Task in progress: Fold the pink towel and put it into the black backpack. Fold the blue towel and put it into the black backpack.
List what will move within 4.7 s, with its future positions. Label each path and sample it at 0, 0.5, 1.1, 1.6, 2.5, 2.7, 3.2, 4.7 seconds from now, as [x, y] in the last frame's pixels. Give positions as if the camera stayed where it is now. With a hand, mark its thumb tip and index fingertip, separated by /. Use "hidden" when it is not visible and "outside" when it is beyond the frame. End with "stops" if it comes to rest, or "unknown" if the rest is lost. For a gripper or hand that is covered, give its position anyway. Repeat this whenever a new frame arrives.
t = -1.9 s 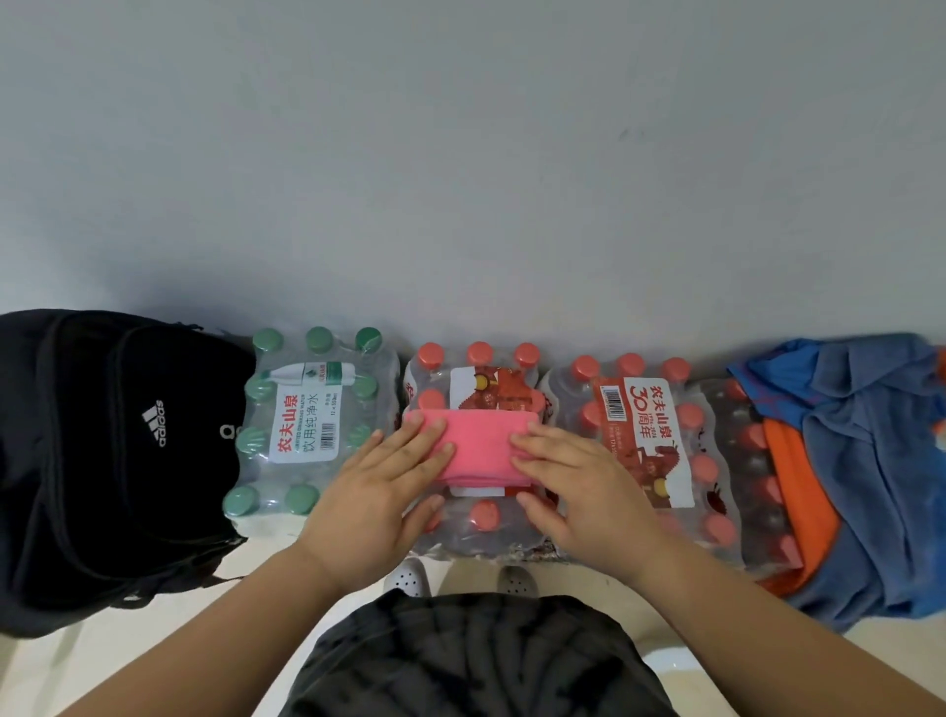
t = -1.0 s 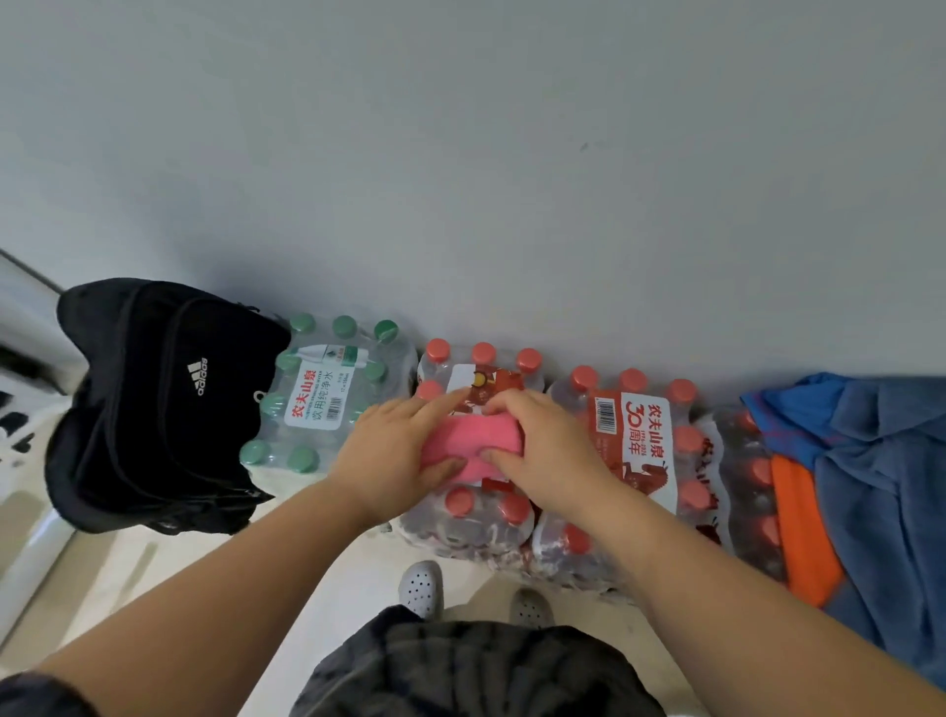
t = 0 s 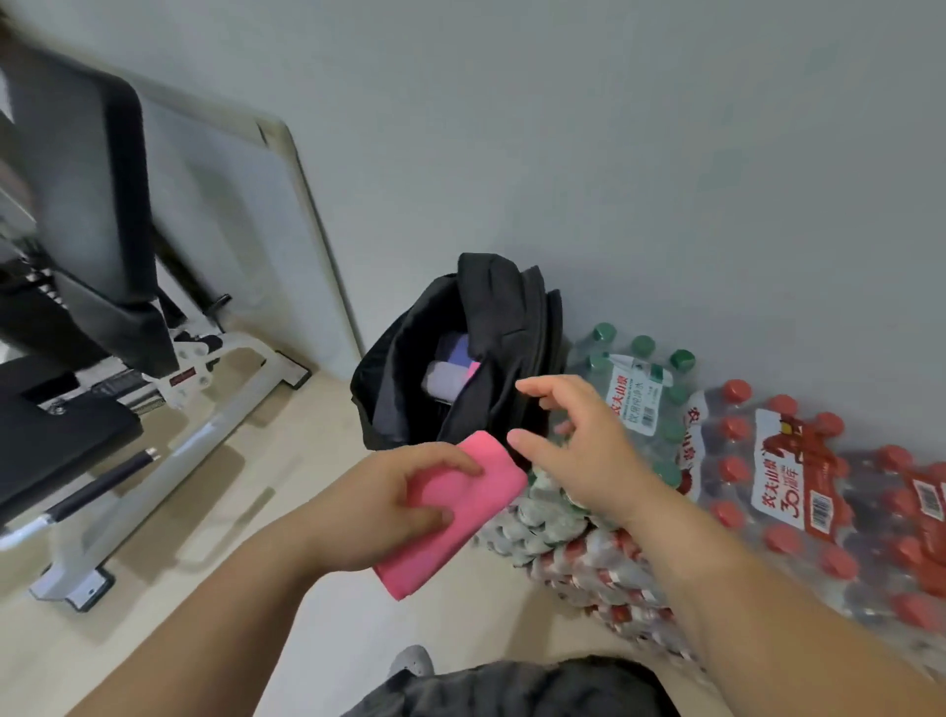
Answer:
pink towel: [449, 512] [372, 409] [457, 349] [458, 355] [456, 335] [450, 345] [450, 345] hidden
left hand: [446, 511]/[479, 470] [370, 404]/[388, 369] [456, 349]/[470, 322] [447, 362]/[465, 338] [455, 369]/[464, 341] [452, 367]/[461, 333] [543, 431]/[557, 399] outside
right hand: [512, 433]/[514, 386] [472, 366]/[504, 316] [507, 363]/[550, 297] [506, 375]/[550, 308] [504, 362]/[540, 304] [509, 368]/[539, 314] [587, 476]/[627, 423] outside

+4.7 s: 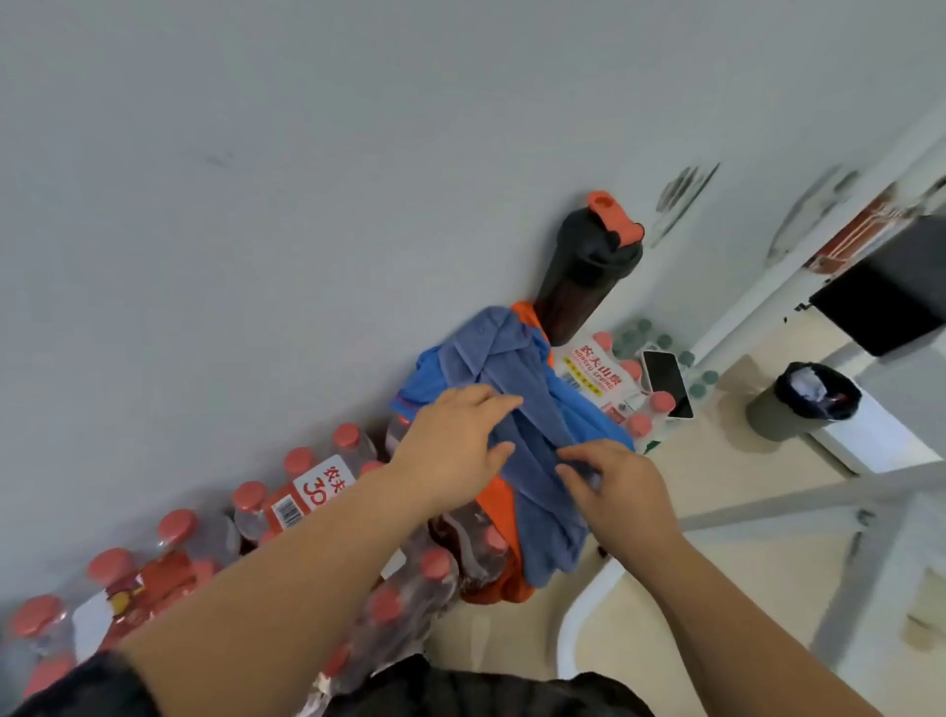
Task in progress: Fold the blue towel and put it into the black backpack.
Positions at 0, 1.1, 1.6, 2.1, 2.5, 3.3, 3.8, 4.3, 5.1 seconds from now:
gray-blue towel: [525, 429] [434, 571] outside outside outside [242, 620] [244, 619] [217, 639] [165, 665]
left hand: [509, 444]/[516, 393] [335, 549]/[356, 559] outside outside outside [195, 638]/[154, 605] [227, 603]/[153, 550] outside outside
right hand: [565, 474]/[561, 457] [458, 524]/[438, 514] [355, 627]/[333, 656] outside outside/[303, 699] [289, 582]/[291, 495] [301, 568]/[307, 474] outside/[106, 622] outside/[105, 631]

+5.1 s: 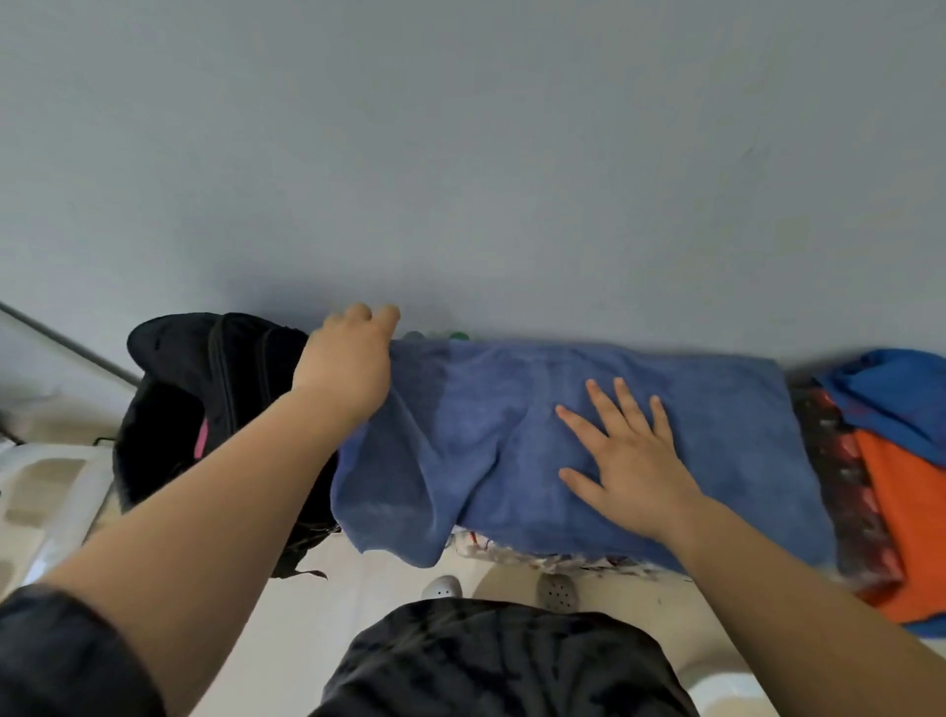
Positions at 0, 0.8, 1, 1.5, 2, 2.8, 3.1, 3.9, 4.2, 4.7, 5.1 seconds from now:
gray-blue towel: [562, 448] [557, 432] [562, 431] [556, 429] [558, 435] [623, 471] [666, 459] [676, 463] [669, 465] [656, 453] [600, 451]
left hand: [370, 355]/[382, 328] [366, 513]/[365, 480] [376, 517]/[367, 476] [381, 514]/[371, 486] [356, 507]/[383, 463] [570, 486]/[612, 450] [729, 518]/[748, 467] [727, 516]/[734, 502] [546, 504]/[526, 500] [523, 545]/[518, 528] [459, 544]/[471, 519]
right hand: [564, 465]/[562, 400] [397, 464]/[381, 407] [411, 458]/[395, 404] [366, 446]/[352, 397] [367, 363]/[376, 374] [605, 313]/[564, 309] [743, 358]/[709, 351] [727, 413]/[743, 371] [631, 448]/[623, 388] [505, 420]/[509, 382] [446, 412]/[481, 348]

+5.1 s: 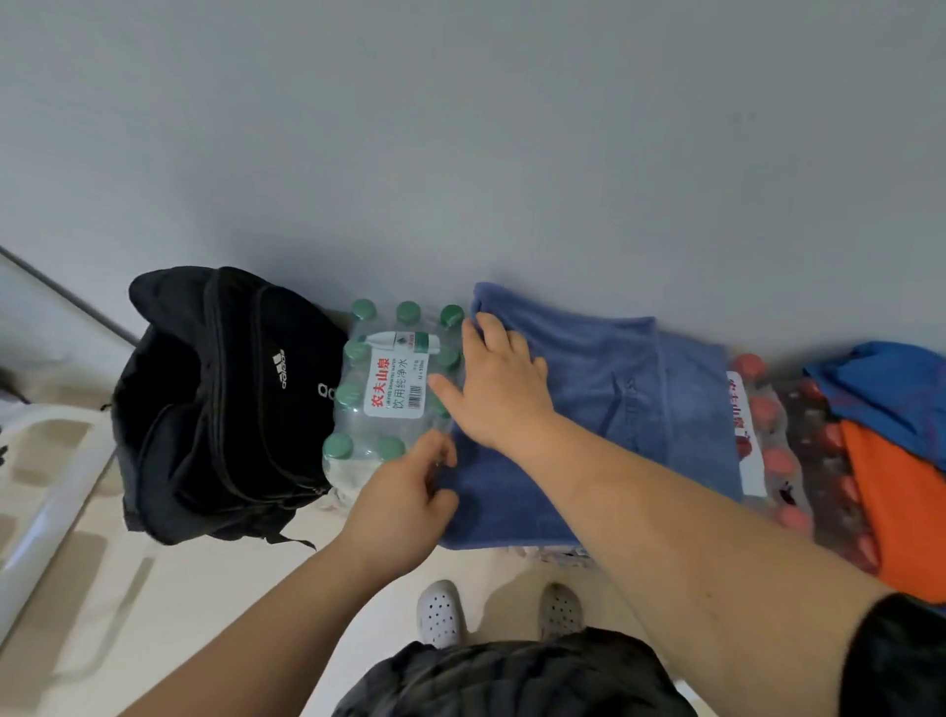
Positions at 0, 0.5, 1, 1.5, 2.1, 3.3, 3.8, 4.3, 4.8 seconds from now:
gray-blue towel: [579, 418] [466, 415] [468, 409] [486, 412] [538, 415] [523, 423] [494, 441] [501, 459] [501, 463]
left hand: [435, 500]/[448, 475] [334, 477]/[336, 475] [531, 463]/[508, 466] [567, 483]/[544, 487] [580, 490]/[573, 489] [512, 431]/[500, 408] [441, 462]/[418, 459] [416, 390]/[417, 356] [403, 390]/[404, 389]
right hand: [432, 374]/[471, 316] [372, 389]/[383, 339] [550, 403]/[556, 369] [555, 395]/[542, 353] [609, 343]/[587, 304] [553, 428]/[550, 372] [531, 464]/[536, 405] [603, 407]/[606, 379] [608, 421]/[606, 415]

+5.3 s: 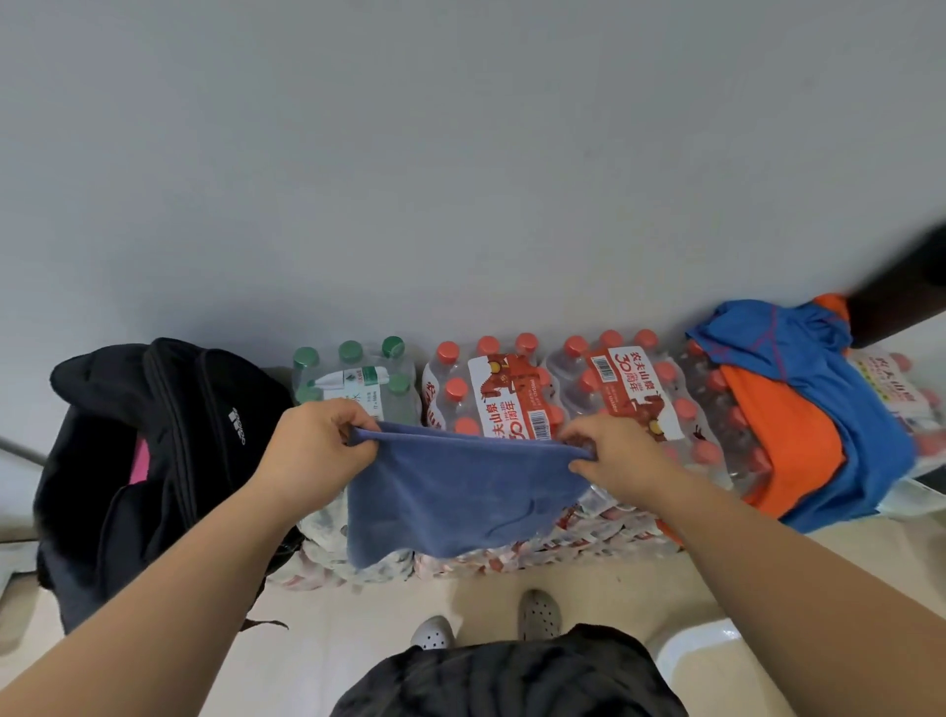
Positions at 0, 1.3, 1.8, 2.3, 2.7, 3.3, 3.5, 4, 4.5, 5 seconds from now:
gray-blue towel: [461, 491] [613, 510] [587, 532] [478, 469] [445, 424] [435, 394] [440, 401] [440, 407] [433, 414] [423, 413]
left hand: [362, 446]/[377, 444] [451, 470]/[448, 477] [428, 505]/[432, 502] [332, 420]/[342, 418] [324, 341]/[325, 337] [320, 357]/[323, 374] [322, 428]/[330, 436] [342, 438]/[333, 434] [368, 422]/[350, 381] [343, 423]/[355, 382]
right hand: [574, 466]/[559, 444] [731, 443]/[742, 443] [707, 462]/[722, 468] [581, 387]/[576, 391] [536, 321]/[536, 321] [550, 325]/[543, 341] [548, 399]/[545, 410] [515, 414]/[522, 408] [453, 434]/[479, 361] [425, 418]/[436, 369]

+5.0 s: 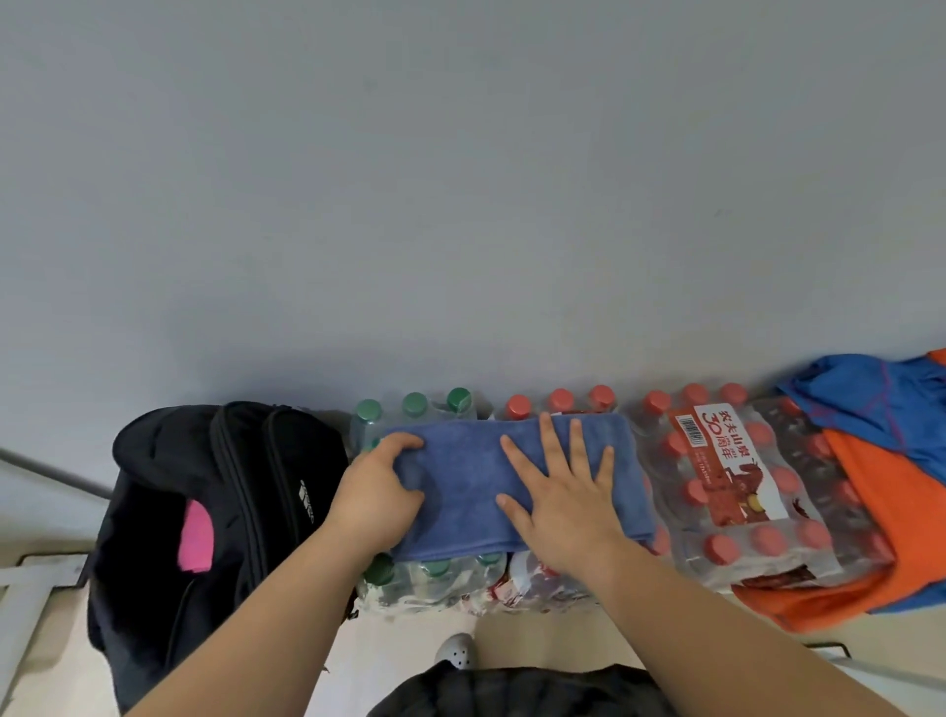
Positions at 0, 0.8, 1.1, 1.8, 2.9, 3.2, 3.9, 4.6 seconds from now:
gray-blue towel: [500, 483] [574, 472] [593, 466] [605, 471] [585, 476] [595, 480] [580, 450] [600, 469]
left hand: [413, 492]/[424, 445] [561, 457]/[554, 396] [660, 470]/[627, 423] [653, 471]/[602, 412] [568, 497]/[510, 436] [555, 454]/[538, 390] [554, 452]/[535, 417] [584, 505]/[561, 474]
right hand: [505, 494]/[510, 431] [613, 442]/[594, 427] [656, 450]/[635, 436] [662, 470]/[639, 460] [611, 469]/[579, 428] [647, 488]/[627, 474] [598, 442]/[572, 382] [646, 510]/[620, 477]

